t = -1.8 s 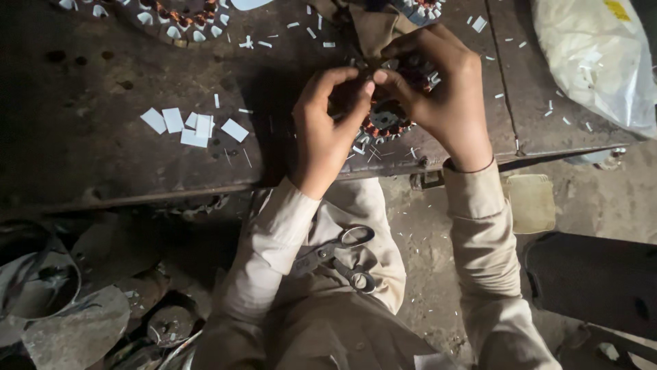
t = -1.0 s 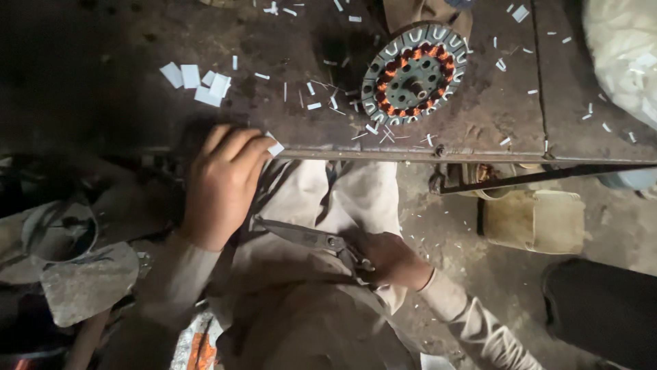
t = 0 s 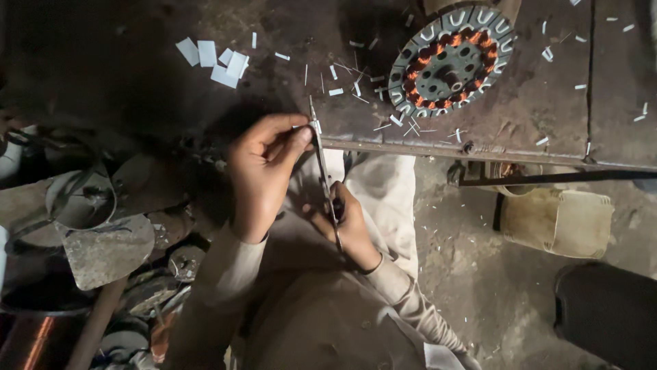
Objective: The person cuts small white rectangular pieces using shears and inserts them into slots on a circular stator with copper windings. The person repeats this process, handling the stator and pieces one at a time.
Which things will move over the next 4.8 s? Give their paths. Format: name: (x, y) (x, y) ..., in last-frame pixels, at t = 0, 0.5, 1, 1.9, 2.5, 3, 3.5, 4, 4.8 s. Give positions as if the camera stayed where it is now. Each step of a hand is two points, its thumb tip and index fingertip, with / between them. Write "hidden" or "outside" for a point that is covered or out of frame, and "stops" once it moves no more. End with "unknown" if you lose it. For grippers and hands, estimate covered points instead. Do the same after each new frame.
metal shears: (325, 183) (327, 179) (356, 221) (349, 211) (349, 211) (349, 211) (344, 221) (359, 239) (348, 175)
small white rectangular piece: (313, 127) (323, 124) (292, 123) (361, 108) (338, 100) (342, 103) (306, 132) (275, 144) (295, 123)
left hand: (306, 134)/(304, 122) (314, 135)/(310, 124) (293, 127)/(283, 114) (348, 118)/(335, 118) (332, 110)/(330, 90) (328, 106)/(329, 95) (298, 128)/(300, 118) (284, 146)/(282, 129) (299, 133)/(296, 118)
right hand: (303, 210)/(328, 206) (317, 211)/(330, 205) (356, 245)/(373, 209) (362, 113)/(365, 112) (340, 119)/(346, 107) (343, 114)/(354, 101) (372, 248)/(368, 218) (390, 270)/(391, 251) (340, 236)/(359, 189)

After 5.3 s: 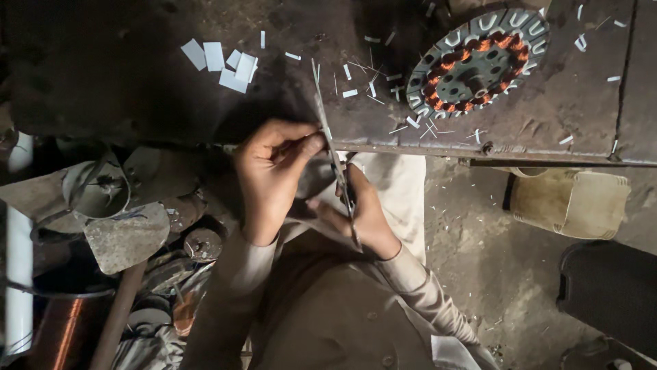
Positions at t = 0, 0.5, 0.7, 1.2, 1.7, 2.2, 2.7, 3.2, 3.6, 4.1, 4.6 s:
metal shears: (340, 175) (360, 218) (354, 214) stops
round stator with copper windings: (477, 65) (477, 65) (477, 65) (477, 65) (477, 65) (477, 65) (477, 65) (477, 65) (477, 65) (501, 74) (489, 75)
small white rectangular piece: (319, 133) (274, 138) (326, 144) (343, 136) (330, 122) (325, 118) (325, 118) (335, 114) (429, 80) hidden hidden
left hand: (315, 140)/(310, 131) (274, 148)/(264, 133) (319, 152)/(320, 138) (340, 146)/(330, 150) (322, 127)/(319, 114) (320, 124)/(322, 106) (318, 126)/(321, 110) (329, 118)/(326, 107) (382, 94)/(382, 67) (436, 95)/(448, 53) (449, 88)/(453, 53)
right hand: (318, 209)/(338, 182) (376, 249)/(376, 215) (374, 226)/(369, 201) (354, 144)/(352, 129) (335, 130)/(342, 119) (332, 122)/(339, 111) (334, 124)/(339, 115) (331, 125)/(343, 104) (433, 100)/(448, 84) (492, 73)/(500, 59) (489, 50)/(500, 39)

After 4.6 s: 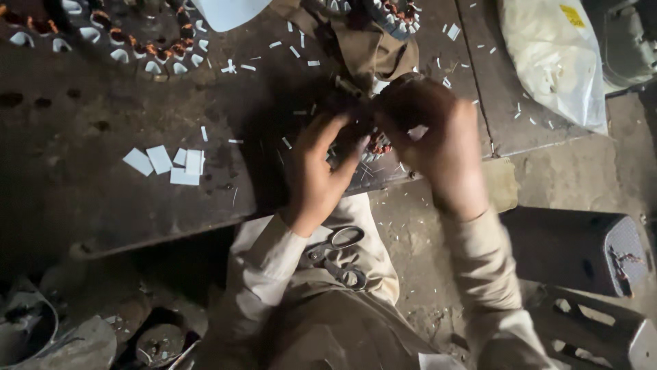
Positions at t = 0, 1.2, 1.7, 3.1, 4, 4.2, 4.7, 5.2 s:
metal shears: (322, 252) (322, 252) (322, 252) (319, 265) (302, 238) (298, 239) (301, 239) (313, 270)
small white rectangular piece: (184, 178) (184, 178) (184, 178) (165, 210) (251, 215) (268, 212) (267, 222) (306, 221)
left hand: (360, 141)/(353, 114) (366, 132)/(360, 106) (372, 119)/(359, 101) (187, 217)/(160, 203) (257, 229)/(252, 217) (265, 229)/(256, 219) (267, 234)/(259, 228) (303, 235)/(298, 221)
right hand: (380, 112)/(385, 104) (394, 115)/(392, 93) (384, 113)/(390, 84) (355, 280)/(332, 247) (307, 289)/(309, 238) (290, 278)/(299, 247) (299, 269)/(317, 260) (337, 241)/(331, 230)

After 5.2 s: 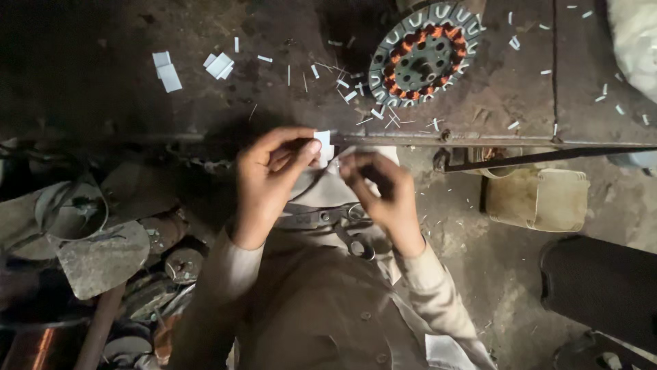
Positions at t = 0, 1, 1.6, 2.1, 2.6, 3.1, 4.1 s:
metal shears: (326, 217) (326, 217) (326, 217) (326, 217) (326, 217) (328, 219) (301, 165)
small white rectangular piece: (322, 143) (303, 135) (293, 108) (293, 107) (293, 101) (260, 94) (239, 135)
left hand: (315, 148)/(314, 134) (299, 129)/(288, 130) (287, 117)/(287, 102) (286, 114)/(287, 100) (286, 112)/(282, 100) (262, 104)/(262, 76) (237, 149)/(229, 136)
right hand: (350, 180)/(347, 166) (310, 144)/(316, 130) (307, 118)/(307, 108) (305, 117)/(301, 104) (323, 141)/(330, 115) (354, 239)/(341, 210) (288, 219)/(302, 158)

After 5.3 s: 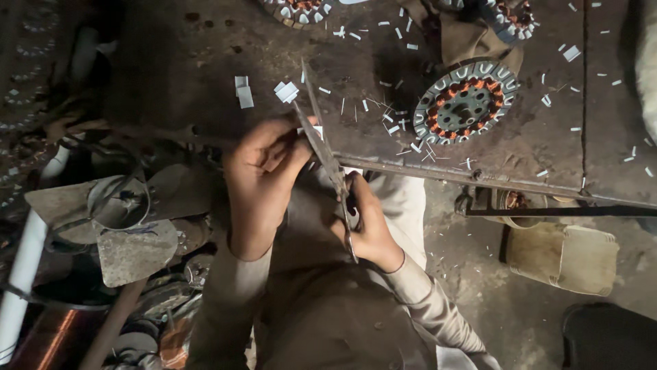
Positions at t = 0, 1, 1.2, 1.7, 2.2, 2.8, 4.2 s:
metal shears: (340, 183) (357, 241) (354, 239) (367, 231) stops
round stator with copper windings: (466, 103) (466, 103) (466, 103) (466, 103) (467, 107) (483, 99) (484, 144)
small white rectangular piece: (314, 133) (283, 131) (361, 163) (394, 176) (428, 115) hidden hidden
left hand: (305, 141)/(305, 120) (278, 137)/(270, 119) (352, 166)/(354, 154) (386, 177)/(387, 169) (412, 134)/(419, 94) (468, 106)/(470, 76) (473, 115)/(473, 110)
right hand: (333, 220)/(343, 189) (381, 267)/(379, 241) (378, 262)/(371, 222) (399, 192)/(411, 169) (436, 123)/(442, 110) (488, 98)/(507, 70) (477, 179)/(517, 155)

